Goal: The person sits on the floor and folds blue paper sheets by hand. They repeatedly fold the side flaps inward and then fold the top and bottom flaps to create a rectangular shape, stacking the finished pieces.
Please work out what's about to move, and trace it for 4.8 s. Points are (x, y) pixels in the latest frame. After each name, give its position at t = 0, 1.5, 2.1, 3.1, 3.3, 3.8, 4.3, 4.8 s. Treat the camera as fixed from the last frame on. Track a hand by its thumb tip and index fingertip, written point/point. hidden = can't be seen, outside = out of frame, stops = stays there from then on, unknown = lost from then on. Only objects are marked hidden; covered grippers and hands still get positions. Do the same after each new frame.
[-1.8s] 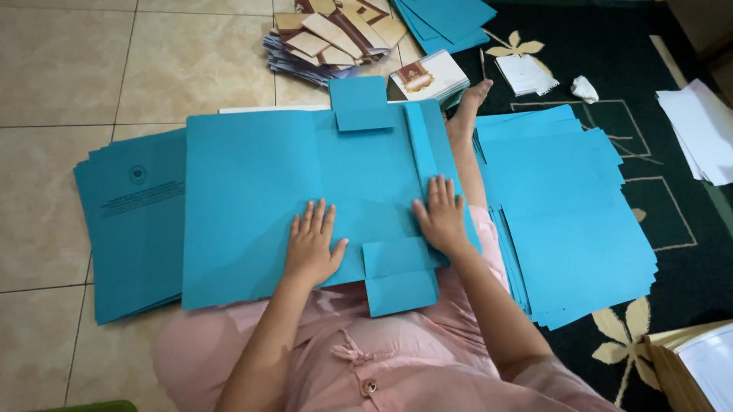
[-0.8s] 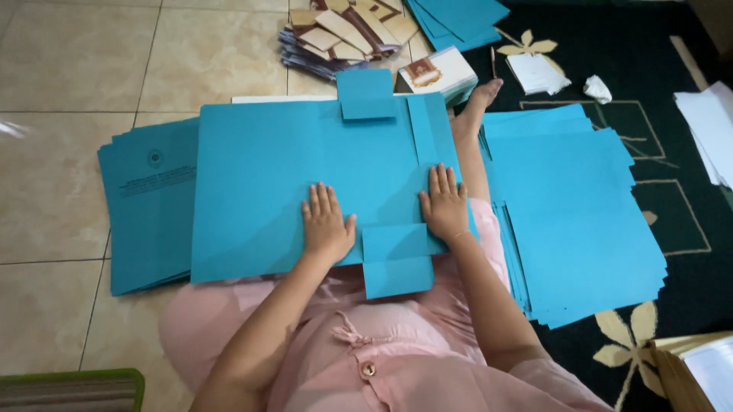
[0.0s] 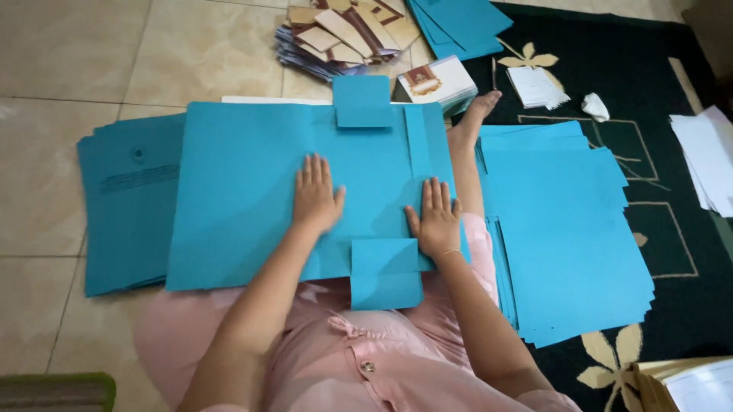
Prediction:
blue paper folder with printed emblem: (326, 192) (325, 191) (323, 189) (321, 189) (321, 191) (321, 188) (321, 192) (380, 172)
left hand: (343, 191)/(324, 163) (347, 222)/(329, 188) (349, 205)/(330, 175) (181, 193)/(168, 194) (181, 191)/(170, 191) (178, 192)/(166, 189) (181, 157)/(203, 166) (386, 217)/(371, 171)

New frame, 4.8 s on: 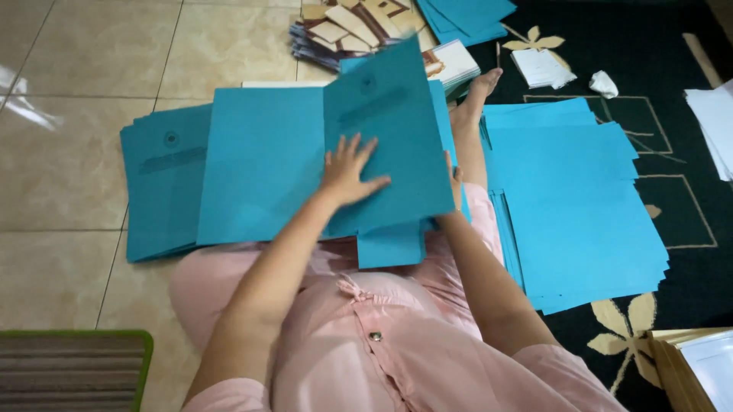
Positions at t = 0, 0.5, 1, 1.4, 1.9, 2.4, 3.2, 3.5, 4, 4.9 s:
blue paper folder with printed emblem: (384, 143) (378, 164) (366, 168) stops
left hand: (389, 183)/(375, 143) (381, 201)/(370, 168) (371, 203)/(362, 173) (367, 199)/(352, 169) (367, 200)/(340, 167) (367, 200)/(340, 167) (339, 113)/(312, 95) (343, 134)/(318, 113) (350, 192)/(330, 166) (353, 193)/(326, 166)
right hand: (413, 177)/(426, 154) (445, 163)/(445, 146) (379, 189)/(396, 164) (369, 114)/(391, 95) (385, 220)/(395, 192) (370, 116)/(390, 97) (375, 187)/(389, 162) stops

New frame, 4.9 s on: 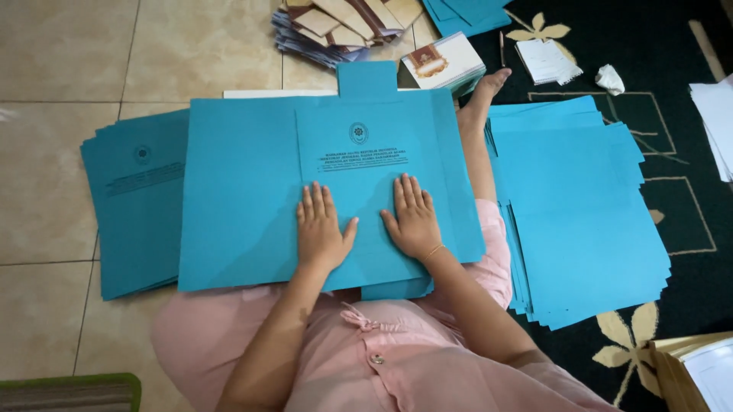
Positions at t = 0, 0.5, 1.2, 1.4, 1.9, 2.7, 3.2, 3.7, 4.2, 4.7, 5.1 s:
blue paper folder with printed emblem: (368, 195) (366, 194) (367, 196) (366, 195) (365, 193) (367, 193) (367, 194) (368, 193) (371, 194) (379, 197) (391, 190)
left hand: (357, 222)/(325, 191) (356, 220)/(325, 191) (355, 221)/(324, 191) (355, 221)/(324, 191) (355, 222)/(324, 192) (356, 221)/(325, 192) (356, 220)/(323, 188) (347, 131)/(311, 106) (352, 243)/(323, 212) (350, 251)/(315, 222) (289, 224)/(236, 209)
right hand: (381, 212)/(396, 182) (372, 133)/(392, 105) (396, 250)/(409, 217) (382, 202)/(400, 171) (372, 153)/(391, 123) (370, 132)/(389, 105) (380, 224)/(396, 191) (380, 221)/(394, 188) (384, 223)/(397, 191) (400, 220)/(420, 192) (408, 222)/(432, 191)

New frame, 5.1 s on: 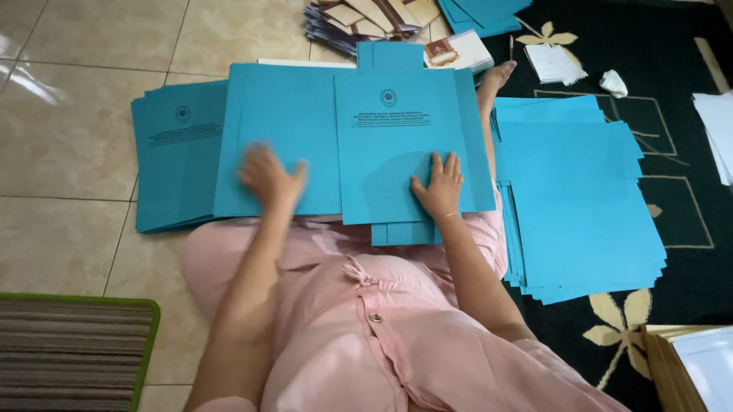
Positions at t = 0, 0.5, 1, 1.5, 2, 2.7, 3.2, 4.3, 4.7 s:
blue paper folder with printed emblem: (397, 147) (402, 150) (352, 143) (275, 146) (210, 141) (193, 154) (174, 149) stops
blue paper folder with printed emblem: (300, 137) (307, 144) (272, 143) (382, 139) (349, 144) (341, 137) (357, 146) (338, 145) (332, 144)
left hand: (306, 165)/(262, 146) (278, 166)/(243, 153) (266, 155)/(240, 151) (238, 163)/(218, 153) (161, 154)/(147, 144) (161, 167)/(133, 161) (253, 169)/(237, 164) (365, 175)/(344, 145) (365, 178)/(344, 149)
right hand: (412, 181)/(435, 155) (416, 184)/(439, 159) (367, 175)/(385, 153) (295, 171)/(308, 146) (262, 151)/(261, 132) (242, 145)/(243, 121) (307, 146)/(308, 127) (400, 164)/(436, 141) (417, 160)/(420, 139)

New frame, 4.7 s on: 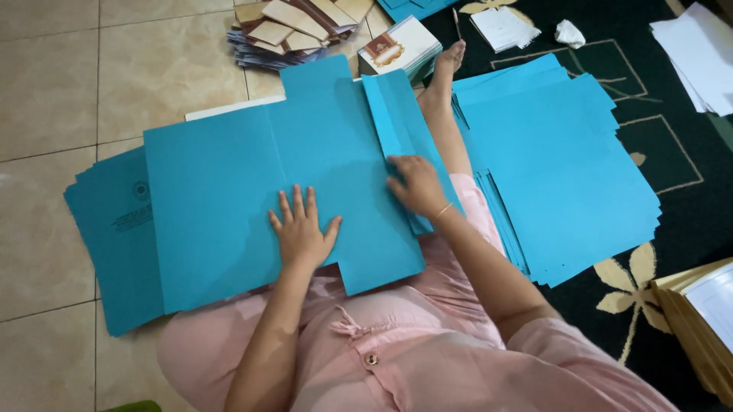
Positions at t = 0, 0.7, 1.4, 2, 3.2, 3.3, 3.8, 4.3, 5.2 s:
left hand: (339, 219)/(310, 192) (337, 216)/(308, 190) (341, 220)/(314, 193) (338, 219)/(311, 192) (335, 236)/(327, 200) (335, 235)/(326, 199) (329, 224)/(325, 198) (330, 229)/(314, 198) (327, 230)/(311, 198)
right hand: (389, 182)/(387, 159) (344, 118)/(361, 92) (353, 113)/(369, 88) (377, 191)/(394, 160) (385, 169)/(388, 153) (385, 165)/(386, 152) (347, 202)/(361, 176) (337, 210)/(341, 180) (341, 80)/(339, 76)

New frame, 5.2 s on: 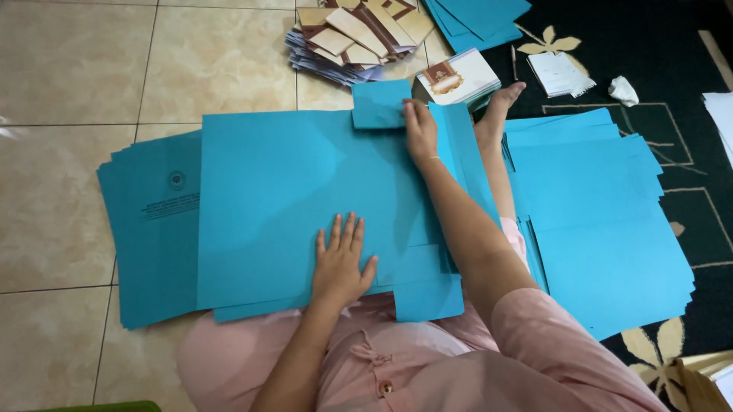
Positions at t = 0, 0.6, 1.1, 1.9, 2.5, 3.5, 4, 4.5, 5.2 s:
blue paper folder with printed emblem: (338, 206) (335, 203) (337, 204) (341, 203) (330, 213) (373, 205) stops
left hand: (375, 259)/(362, 222) (375, 259)/(362, 223) (376, 261)/(363, 223) (251, 226)/(195, 226) (220, 195)/(246, 189) (384, 241)/(354, 205) (377, 233)/(351, 202) stops
right hand: (407, 104)/(404, 99) (347, 128)/(356, 103) (365, 194)/(371, 164) (419, 223)/(441, 190) (403, 229)/(423, 194) (382, 208)/(396, 176) (373, 150)/(388, 123) (393, 249)/(399, 215) (381, 199)/(391, 168)

